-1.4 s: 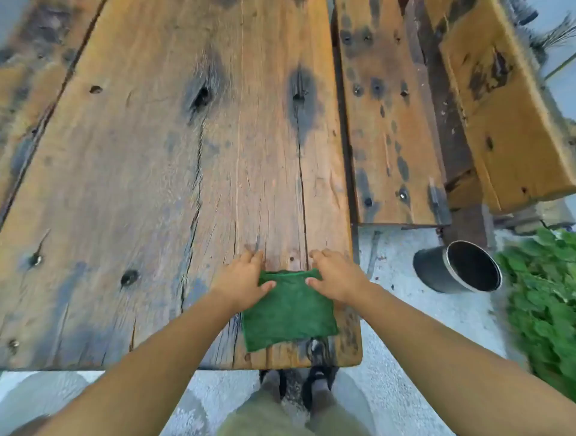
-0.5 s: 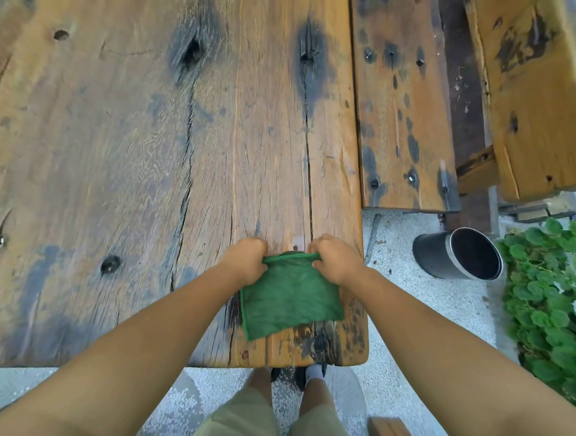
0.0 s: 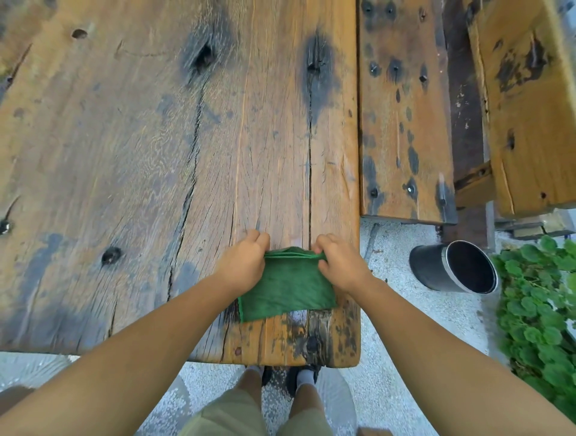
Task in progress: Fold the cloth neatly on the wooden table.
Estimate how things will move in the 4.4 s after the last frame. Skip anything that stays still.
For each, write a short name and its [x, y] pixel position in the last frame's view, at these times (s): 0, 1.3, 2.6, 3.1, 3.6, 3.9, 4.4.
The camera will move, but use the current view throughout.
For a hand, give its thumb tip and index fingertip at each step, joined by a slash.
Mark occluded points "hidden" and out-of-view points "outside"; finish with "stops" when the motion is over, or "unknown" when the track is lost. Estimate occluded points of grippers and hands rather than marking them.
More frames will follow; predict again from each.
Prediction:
green cloth: [287, 285] [287, 242] [273, 302] [277, 301] [281, 303] [280, 298] [278, 284]
left hand: [253, 255]/[261, 249] [263, 268]/[268, 262] [273, 236]/[283, 232] [239, 318]/[240, 321] [257, 359]/[250, 327] [249, 337]/[250, 331] [245, 274]/[248, 271]
right hand: [326, 259]/[319, 254] [335, 270]/[327, 264] [304, 292]/[308, 292] [319, 323]/[307, 318] [313, 349]/[309, 321] [315, 325]/[311, 318] [308, 272]/[309, 267]

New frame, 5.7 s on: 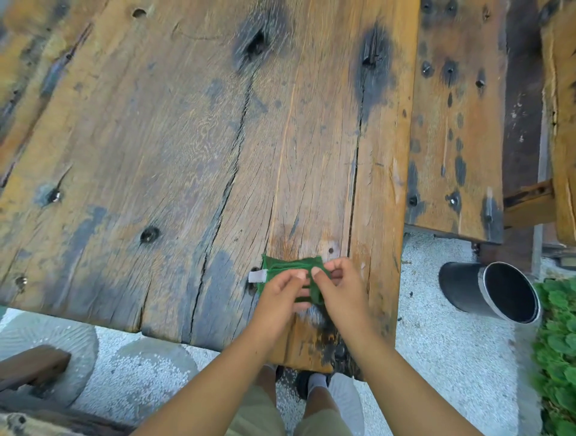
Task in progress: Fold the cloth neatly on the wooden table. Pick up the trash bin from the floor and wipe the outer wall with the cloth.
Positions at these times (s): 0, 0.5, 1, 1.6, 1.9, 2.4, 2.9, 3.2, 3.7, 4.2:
green cloth: [292, 272] [283, 280] [284, 280] [536, 377] outside outside [501, 324] [499, 329] [502, 330] [515, 339]
black trash bin with silver rim: [489, 291] [489, 291] [489, 291] [489, 291] [489, 291] [489, 291] [489, 291] [489, 291] [490, 287] [478, 299]
left hand: [302, 273]/[312, 273] [276, 276]/[269, 275] [277, 280]/[263, 260] [563, 384]/[535, 345] outside outside [501, 322]/[508, 320] [506, 318]/[508, 317] [498, 309]/[495, 304] [519, 307]/[512, 303]
right hand: [316, 268]/[322, 271] [302, 273]/[312, 270] [296, 279]/[306, 283] [562, 362]/[574, 357] outside outside [507, 322]/[507, 318] [506, 330]/[505, 325] [509, 328]/[507, 324] [527, 340]/[522, 334]

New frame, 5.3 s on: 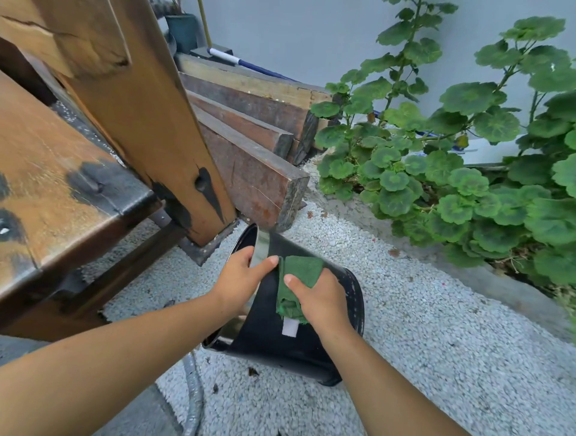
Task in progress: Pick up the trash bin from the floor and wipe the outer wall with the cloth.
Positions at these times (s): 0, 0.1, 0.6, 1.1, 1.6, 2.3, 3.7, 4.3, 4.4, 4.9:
green cloth: [298, 285] [306, 287] [349, 300] [344, 278] [291, 269] [335, 280] [276, 289] [333, 301] [338, 306] [314, 295]
black trash bin with silver rim: [284, 307] [281, 306] [278, 306] [286, 294] [285, 302] [276, 294] [287, 315] [272, 319] [272, 322] [263, 326]
left hand: [274, 257]/[259, 268] [268, 258]/[253, 264] [264, 251]/[252, 263] [266, 241]/[250, 256] [271, 246]/[288, 262] [256, 245]/[262, 271] [257, 266]/[270, 273] [237, 265]/[238, 263] [247, 280]/[253, 280] [219, 327]/[232, 314]
right hand: [289, 273]/[302, 277] [296, 276]/[310, 280] [341, 293]/[359, 299] [337, 264]/[344, 264] [281, 259]/[297, 258] [329, 272]/[347, 279] [265, 283]/[287, 276] [327, 296]/[345, 297] [332, 303]/[350, 301] [307, 290]/[323, 289]

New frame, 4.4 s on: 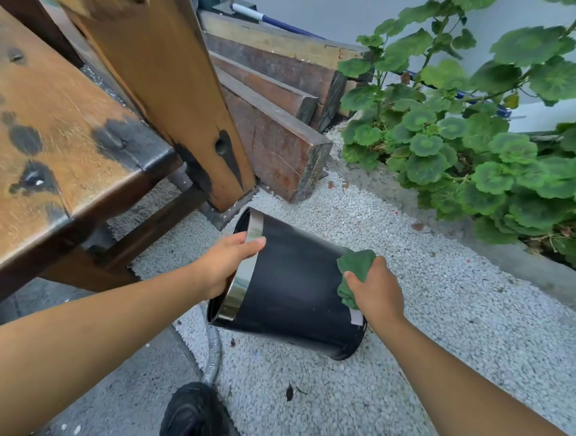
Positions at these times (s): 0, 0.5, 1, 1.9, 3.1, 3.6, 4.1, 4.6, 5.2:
green cloth: [355, 274] [331, 261] [276, 254] [352, 268] [383, 240] [290, 224] [336, 238] [367, 252] [306, 226]
black trash bin with silver rim: [288, 285] [277, 291] [299, 281] [291, 277] [292, 283] [306, 288] [299, 285] [297, 282] [288, 286]
left hand: [265, 242]/[270, 243] [236, 284]/[249, 274] [261, 239]/[278, 241] [246, 231]/[244, 242] [250, 230]/[245, 217] [278, 215]/[293, 222] [289, 231]/[290, 233] [272, 223]/[272, 240] [257, 217]/[267, 221]
right hand: [349, 271]/[367, 270] [324, 256]/[341, 256] [262, 245]/[283, 240] [346, 262]/[363, 267] [374, 223]/[371, 226] [287, 211]/[302, 196] [331, 228]/[344, 228] [368, 244]/[382, 240] [307, 211]/[319, 206]

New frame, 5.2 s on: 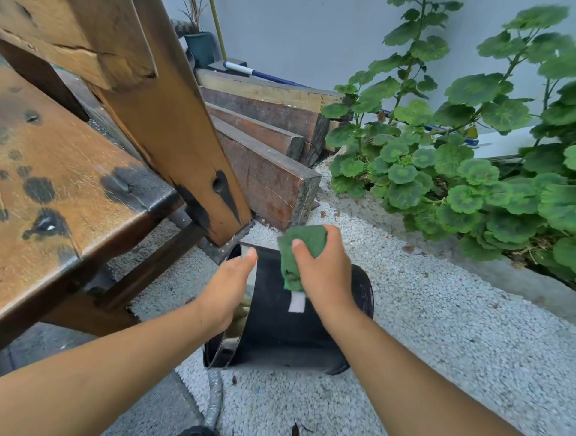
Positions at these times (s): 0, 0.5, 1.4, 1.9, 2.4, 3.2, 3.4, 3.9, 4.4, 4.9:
green cloth: [300, 253] [291, 256] [344, 268] [298, 255] [280, 270] [336, 278] [338, 280] [279, 279] [296, 276] [333, 282]
black trash bin with silver rim: [286, 313] [297, 308] [285, 301] [283, 325] [290, 323] [280, 319] [281, 321] [288, 322] [293, 315] [284, 311]
left hand: [254, 247]/[263, 251] [277, 243]/[289, 264] [262, 293]/[259, 288] [259, 252]/[267, 265] [260, 255]/[286, 269] [263, 286]/[262, 280] [252, 318]/[259, 306] [256, 270]/[278, 277] [278, 264]/[290, 267] [265, 268]/[272, 274]
right hand: [299, 238]/[310, 233] [282, 248]/[306, 236] [341, 259]/[360, 251] [293, 244]/[309, 236] [270, 261]/[292, 252] [333, 273]/[351, 267] [333, 273]/[352, 266] [273, 269]/[292, 258] [286, 267]/[308, 257] [326, 275]/[345, 266]

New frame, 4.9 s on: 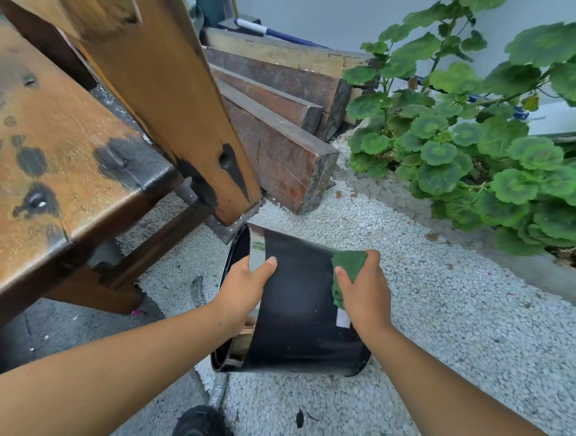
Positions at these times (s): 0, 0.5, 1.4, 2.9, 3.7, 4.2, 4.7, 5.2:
green cloth: [347, 273] [356, 277] [363, 282] [356, 295] [278, 295] [332, 309] [377, 316] [388, 297]
black trash bin with silver rim: [292, 304] [287, 324] [290, 329] [291, 333] [306, 330] [285, 328] [291, 329] [287, 323]
left hand: [272, 256]/[280, 263] [254, 332]/[260, 326] [245, 276]/[235, 262] [250, 277]/[237, 268] [267, 261]/[294, 283] [251, 258]/[246, 267] [251, 265]/[247, 269] [245, 274]/[246, 263]
right hand: [340, 265]/[361, 256] [348, 261]/[362, 262] [355, 264]/[368, 264] [352, 285]/[370, 280] [267, 286]/[295, 272] [326, 300]/[348, 290] [371, 302]/[383, 301] [381, 274]/[375, 272]

